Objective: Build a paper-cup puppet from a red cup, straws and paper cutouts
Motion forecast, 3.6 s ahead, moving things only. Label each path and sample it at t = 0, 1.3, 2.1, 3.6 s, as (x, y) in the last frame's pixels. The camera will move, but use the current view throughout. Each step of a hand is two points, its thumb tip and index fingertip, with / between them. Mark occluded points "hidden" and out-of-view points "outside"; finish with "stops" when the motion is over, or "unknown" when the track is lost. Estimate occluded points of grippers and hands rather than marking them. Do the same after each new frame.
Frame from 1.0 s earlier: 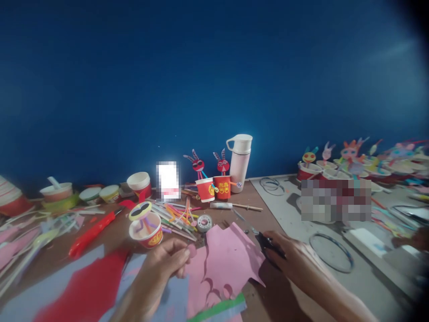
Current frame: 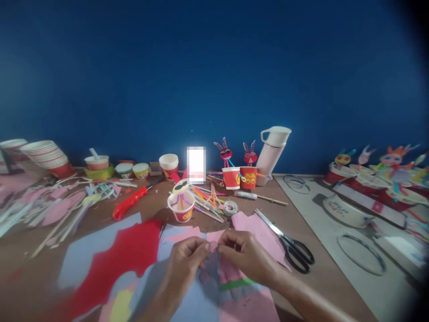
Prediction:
small pink paper cutout: (212, 246) (211, 246) (204, 274) (210, 259)
right hand: (220, 247)/(223, 256) (210, 243)/(215, 244) (209, 274)/(206, 278) (212, 262)/(207, 257)

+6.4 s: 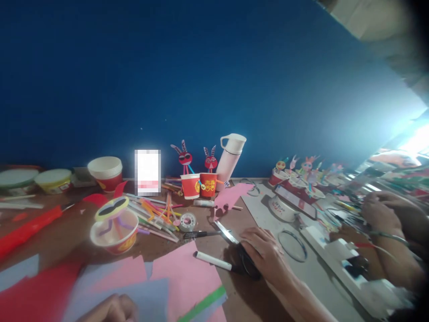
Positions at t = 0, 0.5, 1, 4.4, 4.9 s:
black-handled scissors: (238, 247) (239, 246) (239, 250) (250, 234) (250, 234)
right hand: (245, 240)/(240, 237) (246, 235)/(238, 230) (254, 263)/(242, 252) unknown

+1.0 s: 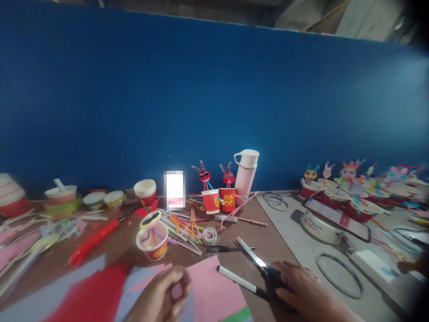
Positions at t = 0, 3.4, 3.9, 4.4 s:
black-handled scissors: (265, 269) (274, 251) stops
pink paper sheet with cut edges: (238, 208) (238, 208) (238, 208) (213, 258)

